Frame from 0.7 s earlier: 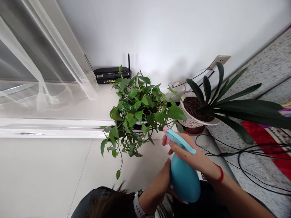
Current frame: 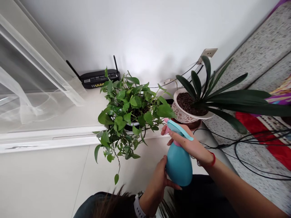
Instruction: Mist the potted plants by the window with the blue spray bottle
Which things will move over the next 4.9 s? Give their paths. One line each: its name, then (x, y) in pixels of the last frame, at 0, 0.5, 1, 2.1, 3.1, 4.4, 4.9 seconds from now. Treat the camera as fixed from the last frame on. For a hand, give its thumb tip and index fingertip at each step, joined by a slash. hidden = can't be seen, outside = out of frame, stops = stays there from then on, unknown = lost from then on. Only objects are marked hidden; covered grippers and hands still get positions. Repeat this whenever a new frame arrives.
blue spray bottle with pink nozzle: (179, 159) (183, 161) (191, 161) (153, 124) (139, 125) (140, 149) (139, 167)
left hand: (165, 155)/(169, 157) (168, 157)/(176, 158) (176, 163)/(194, 165) (148, 157)/(158, 133) (137, 153)/(140, 135) (157, 167)/(150, 149) unknown
right hand: (167, 131)/(164, 134) (172, 130)/(170, 133) (161, 120)/(164, 129) (120, 86)/(126, 96) (107, 90)/(116, 99) (96, 115)/(105, 126) (108, 123)/(119, 136)

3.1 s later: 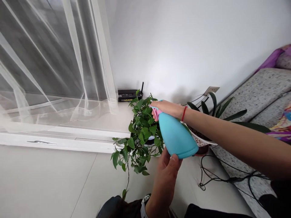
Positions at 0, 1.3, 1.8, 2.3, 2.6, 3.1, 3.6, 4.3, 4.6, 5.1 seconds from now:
blue spray bottle with pink nozzle: (174, 134) (172, 153) (178, 163) (180, 179) (165, 187) (172, 194) (181, 198) (185, 194) (184, 198) (175, 200)
left hand: (176, 153)/(176, 141) (190, 167)/(170, 161) unknown
right hand: (148, 106)/(153, 113) (141, 122)/(148, 131) (148, 129)/(157, 140) (158, 149)/(159, 149) (156, 168)/(154, 156) (165, 171)/(162, 163) (180, 179)/(173, 162) (182, 174)/(175, 162) (182, 181)/(172, 166) (169, 185)/(160, 166)

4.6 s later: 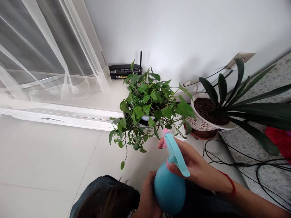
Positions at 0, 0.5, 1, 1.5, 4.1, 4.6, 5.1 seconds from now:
blue spray bottle with pink nozzle: (170, 180) (160, 180) (158, 169) (167, 160) (225, 98) hidden hidden
left hand: (159, 170)/(166, 173) (151, 167)/(156, 167) (148, 165)/(152, 169) (151, 166)/(162, 159) (163, 175)/(166, 175) stops
right hand: (167, 166)/(160, 148) (150, 169)/(145, 148) (151, 154)/(152, 138) (162, 135)/(158, 132) (198, 76)/(195, 88) unknown

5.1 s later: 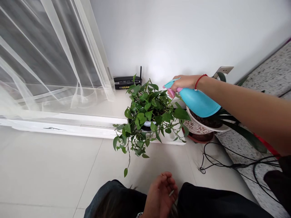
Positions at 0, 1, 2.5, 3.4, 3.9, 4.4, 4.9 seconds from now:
blue spray bottle with pink nozzle: hidden (180, 103) hidden (172, 181) (170, 176) (168, 174) (165, 169)
left hand: (166, 176)/(168, 175) (164, 180)/(168, 179) (164, 182)/(167, 181) (156, 177)/(171, 180) unknown

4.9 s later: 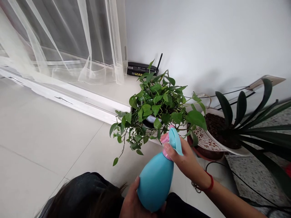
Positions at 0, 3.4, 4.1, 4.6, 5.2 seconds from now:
blue spray bottle with pink nozzle: (157, 176) (237, 162) (254, 126) (251, 126) (247, 126)
right hand: (163, 143)/(163, 144) (220, 136)/(211, 133) (216, 109)/(214, 108) unknown

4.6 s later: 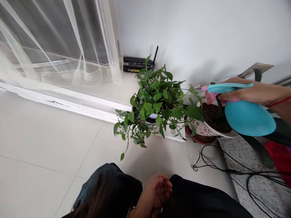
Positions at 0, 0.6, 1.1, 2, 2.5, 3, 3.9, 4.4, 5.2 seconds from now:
blue spray bottle with pink nozzle: (241, 117) (238, 117) (241, 115) (246, 110) (283, 196) (235, 160) (248, 160) (240, 162) (248, 158)

